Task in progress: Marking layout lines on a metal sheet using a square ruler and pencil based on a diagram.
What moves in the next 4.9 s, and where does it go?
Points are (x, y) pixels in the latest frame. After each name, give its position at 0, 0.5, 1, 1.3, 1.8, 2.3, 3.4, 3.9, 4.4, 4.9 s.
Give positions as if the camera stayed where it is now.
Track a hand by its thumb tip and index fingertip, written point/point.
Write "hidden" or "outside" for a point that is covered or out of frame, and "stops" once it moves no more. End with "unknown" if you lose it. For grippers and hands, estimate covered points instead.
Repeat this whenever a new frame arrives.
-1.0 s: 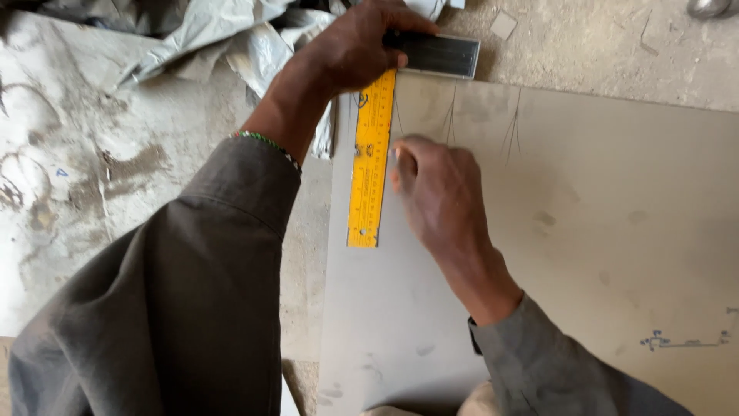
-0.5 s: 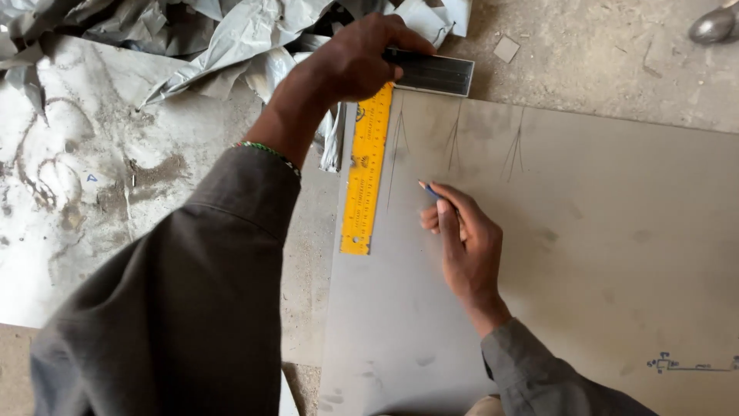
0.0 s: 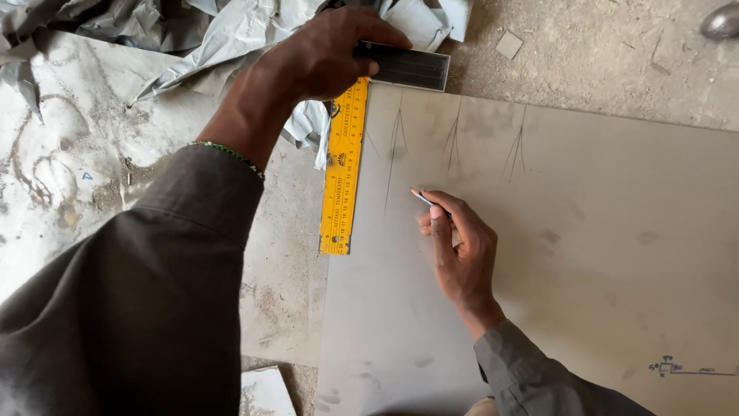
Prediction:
yellow try square with black handle: (348, 139) (345, 140) (337, 140) (335, 140) (333, 140) (334, 139) (332, 140) (333, 142) (332, 137) (329, 144)
blue pencil: (427, 201) (425, 203) (423, 201) (422, 201) (418, 201) (419, 198) (341, 134) (342, 101) (338, 97) (329, 182)
left hand: (375, 67)/(406, 44) (380, 85)/(403, 46) (370, 77)/(396, 48) (369, 81)/(394, 46) (370, 78)/(393, 48) (370, 78)/(393, 47) (369, 73)/(388, 37) (366, 76)/(391, 48) (364, 74)/(386, 47) (363, 78)/(381, 52)
right hand: (438, 209)/(420, 195) (435, 209)/(418, 198) (431, 207)/(418, 197) (432, 207)/(417, 195) (427, 207)/(415, 196) (430, 203)/(417, 192) (336, 134)/(346, 157) (341, 105)/(341, 96) (336, 101)/(336, 92) (326, 179)/(331, 205)

